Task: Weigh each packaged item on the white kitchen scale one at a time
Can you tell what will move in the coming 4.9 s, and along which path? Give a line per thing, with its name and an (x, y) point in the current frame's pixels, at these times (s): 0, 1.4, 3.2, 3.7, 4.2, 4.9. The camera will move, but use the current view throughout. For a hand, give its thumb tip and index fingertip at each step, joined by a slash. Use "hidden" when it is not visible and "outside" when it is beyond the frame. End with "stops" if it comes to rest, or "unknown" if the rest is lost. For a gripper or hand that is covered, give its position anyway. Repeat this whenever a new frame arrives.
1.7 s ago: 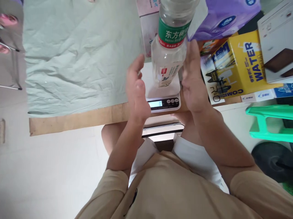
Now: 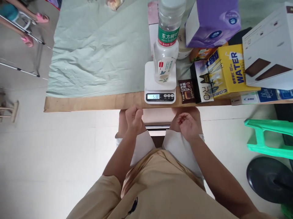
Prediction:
clear bottle with green and red label: (167, 46) (27, 76) (33, 94) stops
brown cocoa snack packet: (187, 91) (187, 91) (185, 86) (183, 88) (185, 88) (181, 78)
left hand: (140, 106)/(141, 115) outside/(50, 86) (199, 101)/(197, 88) (189, 104)/(191, 89) (187, 108)/(191, 90) (173, 110)/(184, 90)
right hand: (188, 115)/(182, 116) (57, 102)/(55, 79) unknown

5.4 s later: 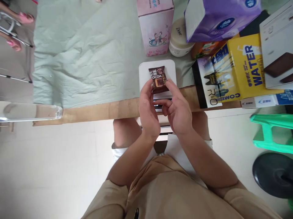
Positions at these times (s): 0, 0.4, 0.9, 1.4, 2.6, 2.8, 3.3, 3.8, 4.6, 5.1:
brown cocoa snack packet: (158, 80) (158, 79) (158, 79) (158, 79) (76, 113) (69, 115) (67, 114) (68, 110) stops
silver and black R&O toothpaste box: (208, 82) (208, 82) (208, 82) (208, 82) (208, 82) (208, 82) (208, 82) (208, 82) (204, 81) (193, 88)
left hand: (145, 97)/(153, 81) (107, 117)/(118, 116) (112, 114)/(119, 119) (135, 93)/(146, 89) (52, 128)/(68, 116) (40, 137)/(54, 123) (48, 140)/(59, 131) (116, 136)/(121, 122) (212, 117)/(203, 93) (201, 149)/(190, 112)
right hand: (170, 93)/(161, 80) (199, 106)/(189, 99) (204, 115)/(193, 109) (174, 89)/(170, 86) (57, 122)/(66, 121) (53, 125)/(64, 121) (55, 126)/(63, 121) (198, 123)/(195, 115) unknown

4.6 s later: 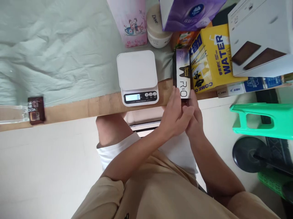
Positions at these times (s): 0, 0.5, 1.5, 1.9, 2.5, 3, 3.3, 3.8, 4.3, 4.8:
silver and black R&O toothpaste box: (183, 74) (169, 80) (134, 69) (134, 69) (134, 69) (134, 69) (134, 69) (134, 69) (117, 74) (36, 111)
left hand: (189, 107)/(182, 85) (177, 138)/(165, 103) (83, 94)/(99, 100) (94, 92)/(104, 103) (96, 93)/(103, 104) (97, 94)/(103, 104) (74, 106)/(97, 107) (108, 96)/(128, 75) (111, 123)/(119, 89) (1, 158)/(17, 127)

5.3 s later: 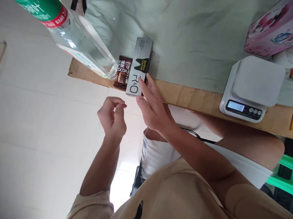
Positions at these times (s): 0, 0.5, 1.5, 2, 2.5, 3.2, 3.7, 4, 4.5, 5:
yellow cream puff box: hidden hidden outside hidden outside (291, 68) (291, 68) (291, 68) (291, 68) outside
left hand: (121, 103)/(126, 105) (154, 115)/(156, 117) unknown
right hand: (134, 94)/(135, 79) (221, 134)/(212, 114) unknown

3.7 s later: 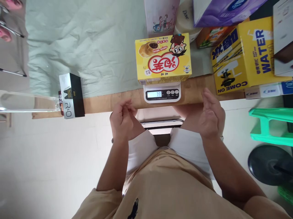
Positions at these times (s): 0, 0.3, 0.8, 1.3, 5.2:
yellow cream puff box: (163, 57) (163, 57) (163, 57) (155, 56) (39, 78)
left hand: (128, 107)/(131, 105) (127, 106)/(132, 116) (134, 86)/(131, 72) (124, 88)/(131, 64) unknown
right hand: (205, 111)/(204, 95) (203, 110)/(202, 94) (193, 87)/(199, 70) (183, 80)/(185, 68) unknown

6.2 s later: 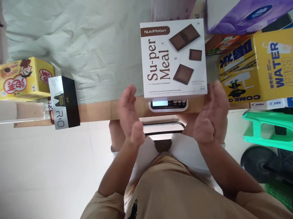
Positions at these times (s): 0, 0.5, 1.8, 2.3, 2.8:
white Super Meal box: (173, 59) (173, 59) (180, 56) hidden (1, 49)
left hand: (135, 122)/(132, 92) (129, 121)/(131, 124) unknown
right hand: (200, 119)/(206, 88) (216, 133)/(225, 114) (202, 106)/(212, 74) unknown

